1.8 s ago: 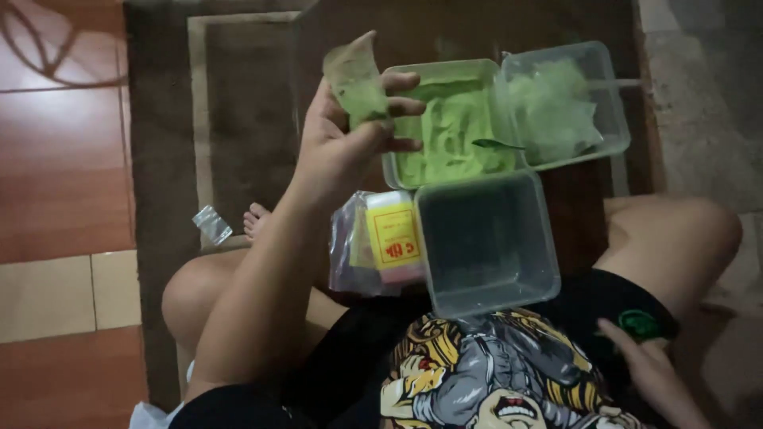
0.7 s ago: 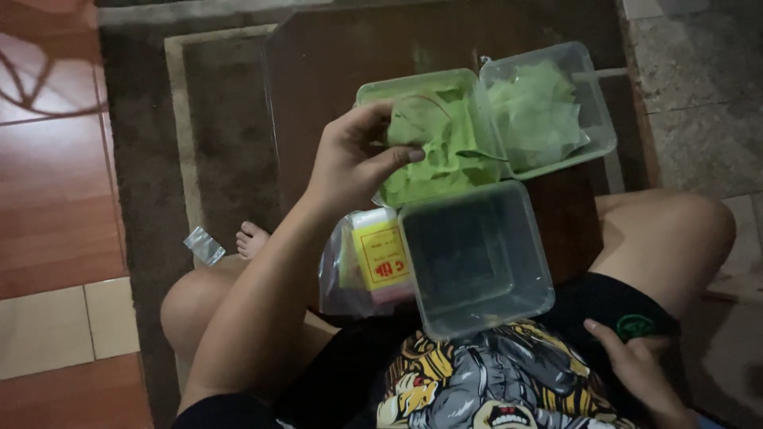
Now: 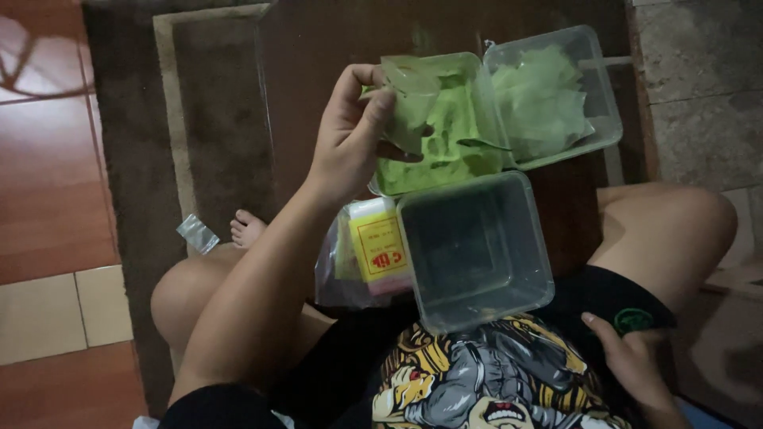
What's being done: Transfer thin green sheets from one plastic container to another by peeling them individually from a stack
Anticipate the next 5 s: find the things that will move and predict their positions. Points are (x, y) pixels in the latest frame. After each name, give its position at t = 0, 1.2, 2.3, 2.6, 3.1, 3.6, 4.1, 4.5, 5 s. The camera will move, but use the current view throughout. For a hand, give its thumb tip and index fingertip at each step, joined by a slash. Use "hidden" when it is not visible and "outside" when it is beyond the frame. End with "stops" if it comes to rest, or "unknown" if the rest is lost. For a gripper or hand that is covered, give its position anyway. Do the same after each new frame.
small clear zip bag of green powder: (409, 102) (410, 111) (409, 100) (394, 102) (393, 93) (399, 102) (400, 120) (402, 117) (401, 113)
left hand: (391, 96)/(388, 90) (400, 104)/(401, 105) (430, 140)/(416, 91) (425, 132)/(403, 82) (399, 110)/(413, 79) (428, 133)/(414, 73) (428, 154)/(403, 92) (423, 146)/(410, 77) (422, 135)/(401, 50)
right hand: (586, 311)/(597, 326) (588, 312)/(618, 329) (586, 311)/(618, 329) (587, 311)/(625, 332) (586, 310)/(597, 327) (588, 310)/(604, 321) (587, 311)/(599, 326) (588, 312)/(611, 322) (586, 312)/(617, 330)

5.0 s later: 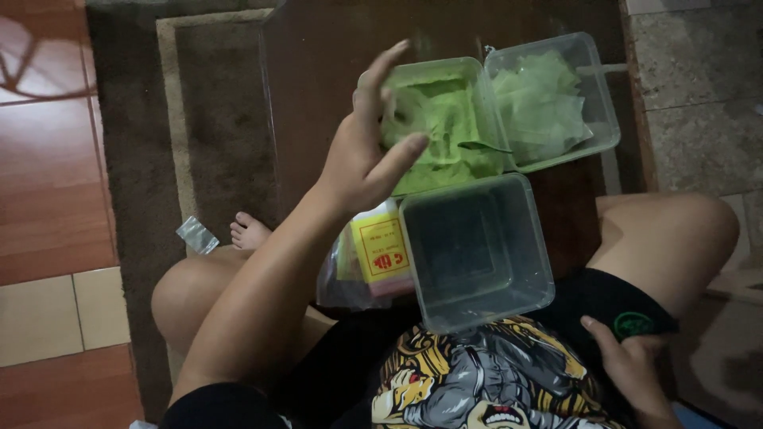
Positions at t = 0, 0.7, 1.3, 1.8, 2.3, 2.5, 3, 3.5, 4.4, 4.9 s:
small clear zip bag of green powder: (404, 117) (404, 122) (406, 145) (405, 137) (378, 109) (374, 106) (379, 108) (384, 108) (407, 121) (414, 131)
green plastic spoon: (485, 148) (485, 148) (485, 148) (485, 148) (485, 148) (485, 148) (480, 133) (483, 137) (519, 115) (468, 108)
left hand: (425, 139)/(405, 55) (442, 154)/(415, 106) (438, 163)/(417, 123) (433, 153)/(409, 112) (409, 121)/(396, 103) (410, 119)/(387, 90) (422, 132)/(391, 90) (419, 121)/(385, 80) (435, 137)/(405, 103) (445, 148)/(419, 105)
right hand: (584, 316)/(616, 334) (587, 316)/(628, 330) (585, 313)/(628, 335) (635, 304)/(645, 336) (560, 189)/(577, 167) (523, 146)/(525, 139) (510, 124)/(507, 120) (506, 120)/(520, 127) (570, 91)/(572, 109) (511, 90)/(528, 105)

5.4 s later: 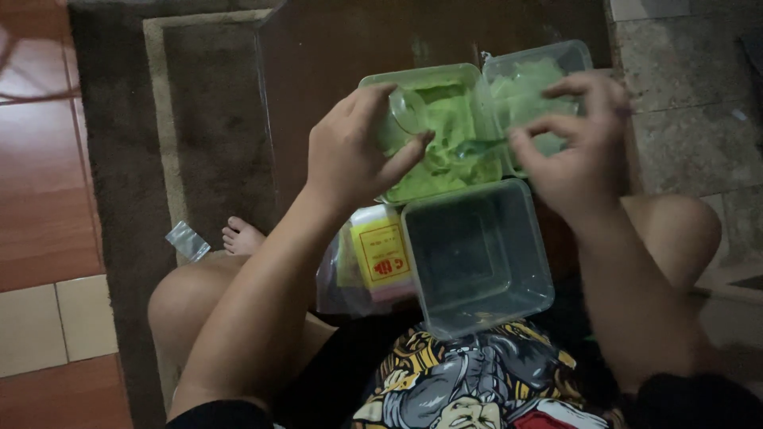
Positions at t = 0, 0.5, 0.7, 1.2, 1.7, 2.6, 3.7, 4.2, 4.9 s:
small clear zip bag of green powder: (403, 118) (403, 120) (405, 123) (409, 131) (405, 116) (414, 135) (404, 122) (404, 128) (402, 120)
green plastic spoon: (486, 144) (503, 127) (516, 114) (453, 129) (465, 153) (467, 122) (494, 138) (459, 119) (456, 148)
left hand: (428, 134)/(396, 96) (427, 136)/(397, 99) (429, 139)/(400, 101) (439, 144)/(410, 106) (432, 133)/(400, 95) (442, 149)/(415, 104) (432, 141)/(408, 96) (434, 146)/(414, 98) (429, 136)/(399, 92)
right hand: (517, 121)/(528, 132) (534, 105)/(542, 116) (559, 92)/(564, 107) (485, 133)/(495, 134) (485, 137)/(497, 137) (513, 95)/(514, 113) (524, 116)/(531, 126) (507, 100)/(514, 110) (472, 128)/(486, 131)

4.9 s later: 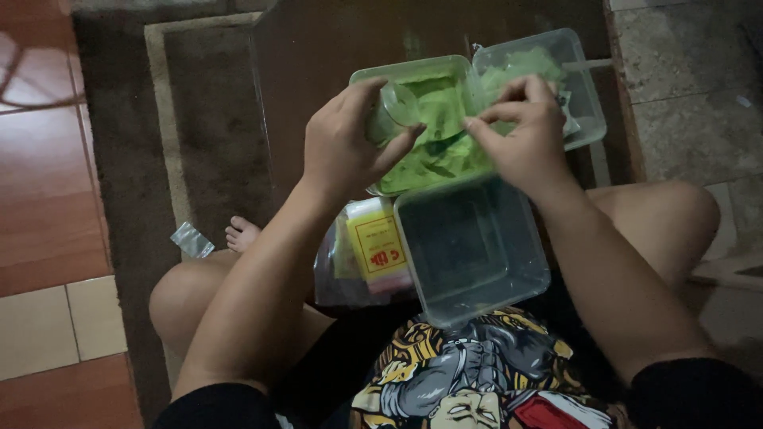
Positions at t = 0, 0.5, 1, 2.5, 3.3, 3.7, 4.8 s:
green plastic spoon: (451, 139) (499, 86) (448, 103) (439, 111) (481, 119) (484, 87) (487, 113)
right hand: (466, 120)/(480, 122) (538, 67)/(547, 82) (490, 97)/(488, 104) (475, 95)/(482, 101) (508, 97)/(519, 106) (525, 68)/(531, 74) (517, 93)/(525, 99)

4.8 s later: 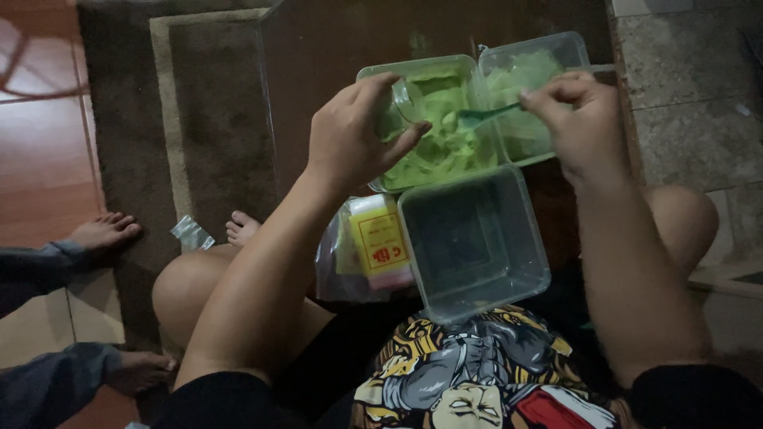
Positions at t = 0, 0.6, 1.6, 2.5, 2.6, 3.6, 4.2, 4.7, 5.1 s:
green plastic spoon: (491, 113) (445, 111) (502, 91) (478, 144) stops
right hand: (521, 94)/(529, 101) (474, 100)/(482, 108) (541, 74)/(547, 86) (505, 126)/(517, 128) (503, 128)/(516, 131) unknown

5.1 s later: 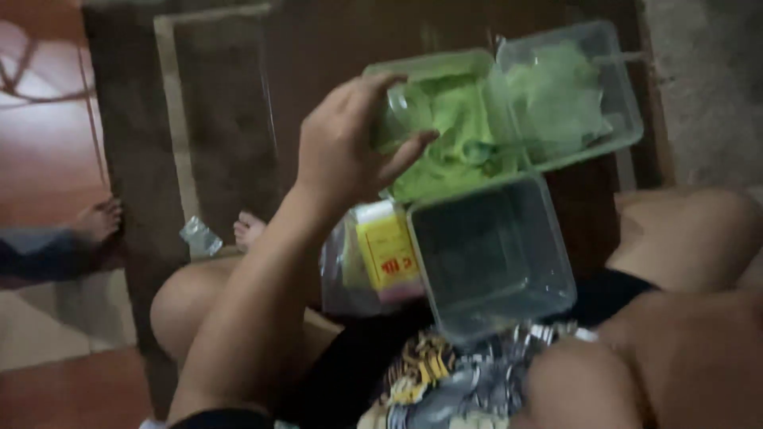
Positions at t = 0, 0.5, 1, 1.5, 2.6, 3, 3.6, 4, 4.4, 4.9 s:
small clear zip bag of green powder: (399, 116) (357, 159) (321, 127) (383, 93) (419, 111) (426, 112) (456, 128) (446, 134) (400, 88) (379, 77)
green plastic spoon: (495, 150) (495, 150) (510, 147) (503, 145) (498, 143) (539, 126) (533, 129) (513, 139) (522, 127) (498, 150)
left hand: (430, 133)/(401, 79) (400, 174)/(369, 127) (356, 158)/(334, 107) (413, 132)/(386, 75) (423, 134)/(408, 84) (422, 125)/(419, 91) (437, 127)/(443, 106) (438, 145)/(439, 103) (416, 123)/(401, 72) (409, 116)/(392, 80)

